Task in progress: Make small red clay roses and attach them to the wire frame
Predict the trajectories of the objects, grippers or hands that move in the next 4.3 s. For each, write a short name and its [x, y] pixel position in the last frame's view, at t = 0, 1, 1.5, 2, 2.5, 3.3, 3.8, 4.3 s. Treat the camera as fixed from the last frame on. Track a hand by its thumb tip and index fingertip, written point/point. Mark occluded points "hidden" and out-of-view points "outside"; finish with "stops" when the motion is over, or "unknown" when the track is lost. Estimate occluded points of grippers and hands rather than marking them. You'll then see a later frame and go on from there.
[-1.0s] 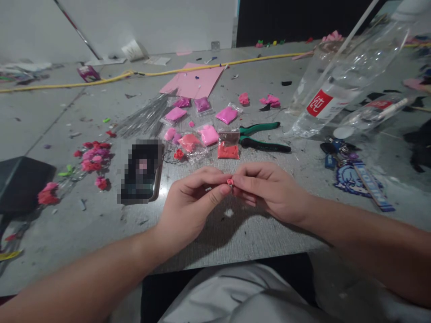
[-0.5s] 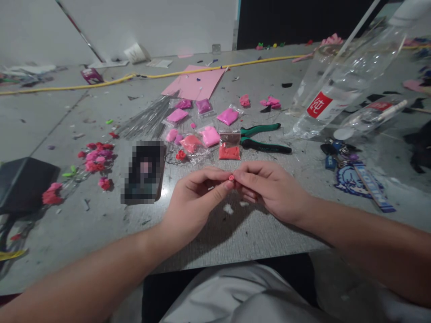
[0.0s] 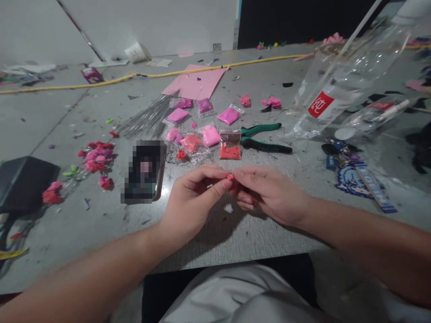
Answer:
small red clay rosebud: [230, 177] [231, 179] [231, 188] [230, 199] [229, 207] stops
lump of red clay: hidden hidden hidden [218, 172] [220, 172] [228, 175] [222, 171] [219, 170]
left hand: [231, 183]/[231, 178] [231, 186]/[239, 181] [232, 193]/[237, 191] [224, 204]/[233, 205] [217, 176]/[224, 170] [230, 180]/[234, 177] [222, 174]/[227, 170] [219, 173]/[225, 167]
right hand: [232, 170]/[233, 193] [234, 174]/[231, 201] [245, 158]/[238, 188] [236, 157]/[243, 169] [230, 173]/[228, 176] [237, 173]/[242, 178] [228, 169]/[234, 170] [229, 173]/[233, 174]

